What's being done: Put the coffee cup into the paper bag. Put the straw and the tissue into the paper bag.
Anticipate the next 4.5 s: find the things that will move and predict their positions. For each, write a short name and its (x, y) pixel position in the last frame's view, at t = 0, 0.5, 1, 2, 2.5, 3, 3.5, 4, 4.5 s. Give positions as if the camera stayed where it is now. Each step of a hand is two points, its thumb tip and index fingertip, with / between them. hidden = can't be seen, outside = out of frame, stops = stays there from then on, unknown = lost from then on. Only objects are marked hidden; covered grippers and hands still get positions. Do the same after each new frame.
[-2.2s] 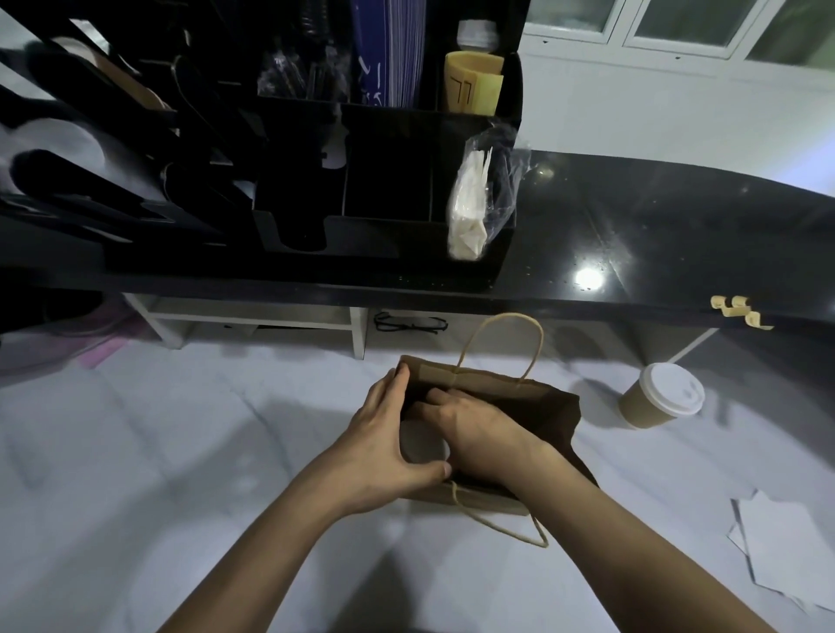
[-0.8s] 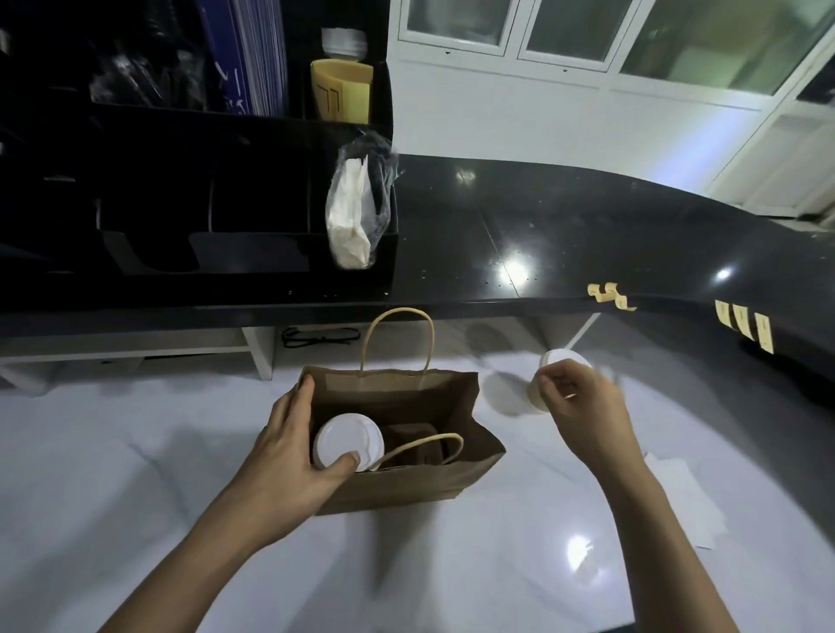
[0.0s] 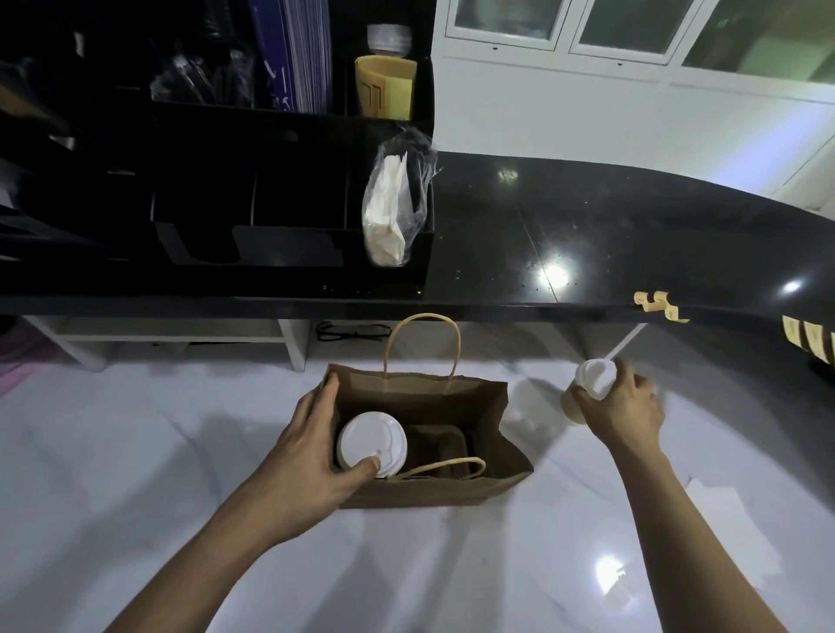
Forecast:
brown paper bag: (424, 441) (424, 440) (421, 443) (408, 445) (409, 441) (407, 441) (406, 440) (390, 440) (366, 438)
paper coffee cup with white lid: (591, 388) (588, 402) (576, 373) (469, 435) (449, 447) (449, 451) (444, 449) (356, 424) (356, 424)
left hand: (378, 452)/(333, 361) (377, 454)/(334, 360) (380, 464)/(334, 362) (383, 474)/(336, 366) (381, 474)/(336, 364) (382, 473)/(337, 365) (382, 471)/(336, 365) (365, 463)/(317, 361) (335, 464)/(288, 362)
right hand: (576, 390)/(615, 366) (571, 402)/(618, 384) (566, 391)/(620, 342) (458, 470)/(457, 391) (445, 471)/(439, 405) (450, 466)/(444, 409) (443, 466)/(440, 415) (479, 432)/(474, 394) (455, 418)/(451, 376)

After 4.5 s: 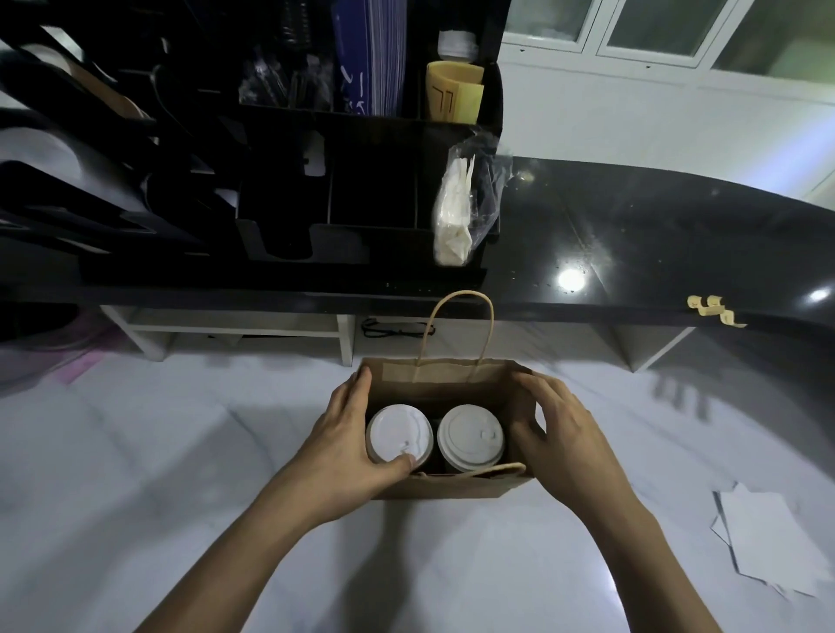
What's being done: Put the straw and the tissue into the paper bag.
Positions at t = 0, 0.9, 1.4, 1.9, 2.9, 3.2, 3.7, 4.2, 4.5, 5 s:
brown paper bag: (446, 431) (369, 438) (360, 360) stops
wrapped black straw: hidden hidden hidden hidden hidden (308, 55) (300, 35) outside outside (384, 131)
left hand: (414, 455)/(363, 356) (327, 424)/(292, 356) (306, 332)/(308, 303) (297, 162)/(314, 142) (295, 95)/(295, 74) (310, 78)/(309, 54) (284, 42)/(287, 21) outside outside (315, 152)/(304, 105)
right hand: (521, 415)/(515, 373) (449, 399)/(444, 367) (444, 305)/(434, 283) (388, 149)/(374, 133) (314, 81)/(316, 82) (319, 51)/(312, 43) (315, 61)/(304, 19) (279, 9)/outside (286, 31)/(274, 17) (383, 143)/(387, 132)

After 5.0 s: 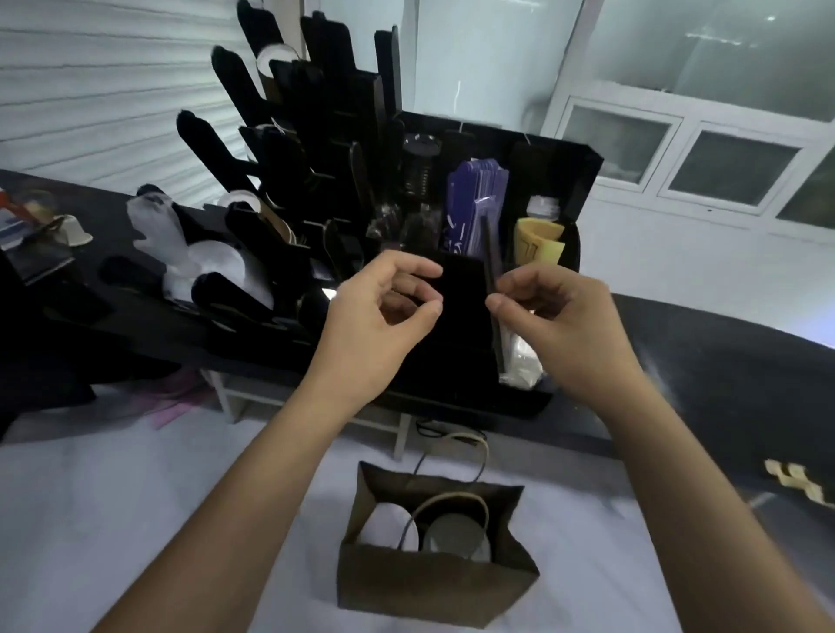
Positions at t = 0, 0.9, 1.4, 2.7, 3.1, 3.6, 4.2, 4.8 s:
wrapped black straw: (493, 294) (525, 461) (443, 489) hidden hidden hidden hidden hidden
left hand: (439, 304)/(439, 273) (392, 515)/(390, 503) (399, 557)/(395, 440) (401, 487)/(407, 459) (441, 482)/(451, 444) (549, 602)/(561, 559) outside outside
right hand: (490, 301)/(496, 296) (515, 481)/(521, 480) (464, 506)/(456, 494) (511, 502)/(502, 488) (542, 523)/(532, 502) (625, 628)/(619, 603) outside outside

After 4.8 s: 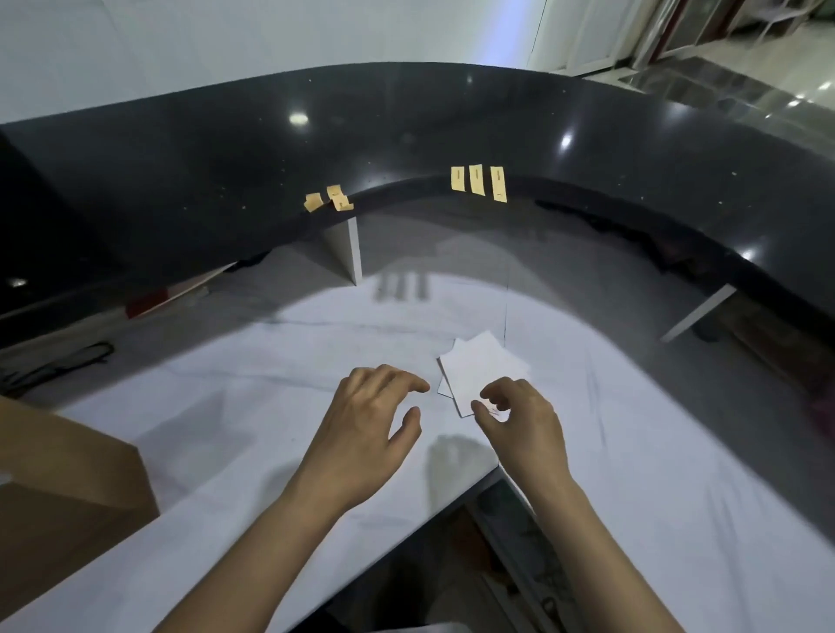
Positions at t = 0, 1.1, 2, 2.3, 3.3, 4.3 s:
white tissue: (481, 369) (469, 366) (477, 359) (466, 366) (345, 416) (110, 393)
left hand: (412, 408)/(426, 390) (420, 383)/(430, 373) (400, 385)/(411, 379) (404, 390)/(415, 383) (314, 411)/(313, 416) outside
right hand: (478, 405)/(483, 400) (508, 384)/(493, 374) (483, 405)/(483, 402) (482, 369)/(490, 382) (346, 397)/(350, 379) (133, 370)/(127, 366)

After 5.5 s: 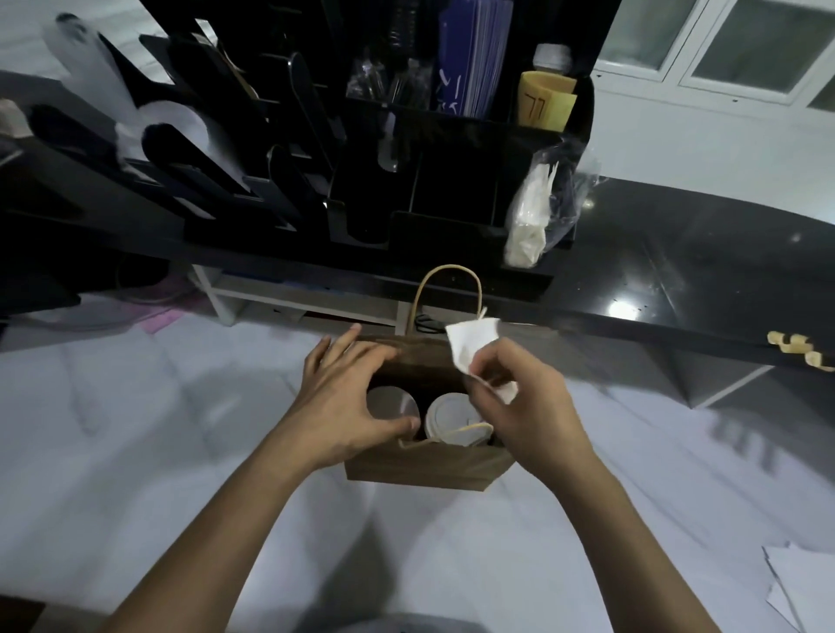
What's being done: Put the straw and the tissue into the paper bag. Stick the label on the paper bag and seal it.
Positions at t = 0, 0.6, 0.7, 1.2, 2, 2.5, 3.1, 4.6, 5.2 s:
brown paper bag: (428, 424) (434, 426) (434, 427) (432, 431) (432, 434) (469, 446) (562, 469) (566, 468) (572, 468)
white tissue: (478, 352) (418, 407) (420, 406) (439, 395) (439, 395) hidden hidden hidden hidden
tan label sticker: (781, 342) (781, 342) (781, 342) (781, 342) (781, 342) (781, 342) (781, 342) (773, 342) (767, 394)
left hand: (420, 416)/(406, 344) (418, 413)/(404, 339) (418, 411)/(404, 338) (391, 377)/(399, 354) (378, 406)/(389, 387) (426, 403)/(421, 389) (563, 422)/(579, 425) (576, 429)/(593, 430) (575, 429)/(590, 428)
right hand: (469, 389)/(473, 382) (443, 426)/(425, 405) (442, 426)/(430, 400) (472, 374)/(474, 392) (499, 401)/(493, 406) (557, 430)/(558, 427) (701, 450)/(717, 444) (760, 355)/(746, 354) (783, 414)/(747, 415)

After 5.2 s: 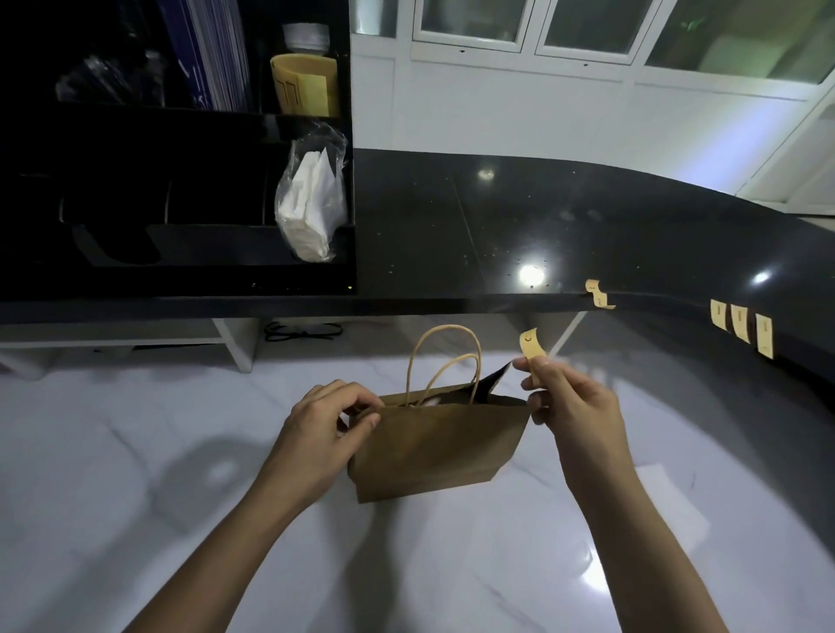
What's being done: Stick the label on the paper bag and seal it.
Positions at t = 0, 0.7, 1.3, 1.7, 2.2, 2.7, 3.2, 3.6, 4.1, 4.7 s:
brown paper bag: (436, 444) (433, 437) (431, 436) (432, 436) (434, 433) (434, 433) (432, 433) (419, 433) (389, 431) (385, 430)
tan label sticker: (531, 346) (389, 415) (376, 406) (379, 413) (382, 422) (386, 419) (385, 422) (374, 417) (340, 403) (336, 404)
left hand: (374, 417)/(384, 413) (374, 425)/(368, 382) (367, 430)/(381, 406) (371, 429)/(383, 410) (374, 425)/(382, 412) (378, 424)/(387, 410) (380, 414)/(381, 416) (367, 404)/(373, 403) (332, 390)/(344, 389) (328, 391)/(328, 392)
right hand: (539, 363)/(513, 370) (398, 427)/(375, 439) (382, 411)/(364, 428) (382, 411)/(365, 430) (391, 414)/(381, 452) (385, 422)/(383, 465) (387, 436)/(389, 478) (406, 428)/(401, 464) (462, 408)/(483, 387) (461, 389)/(461, 379)

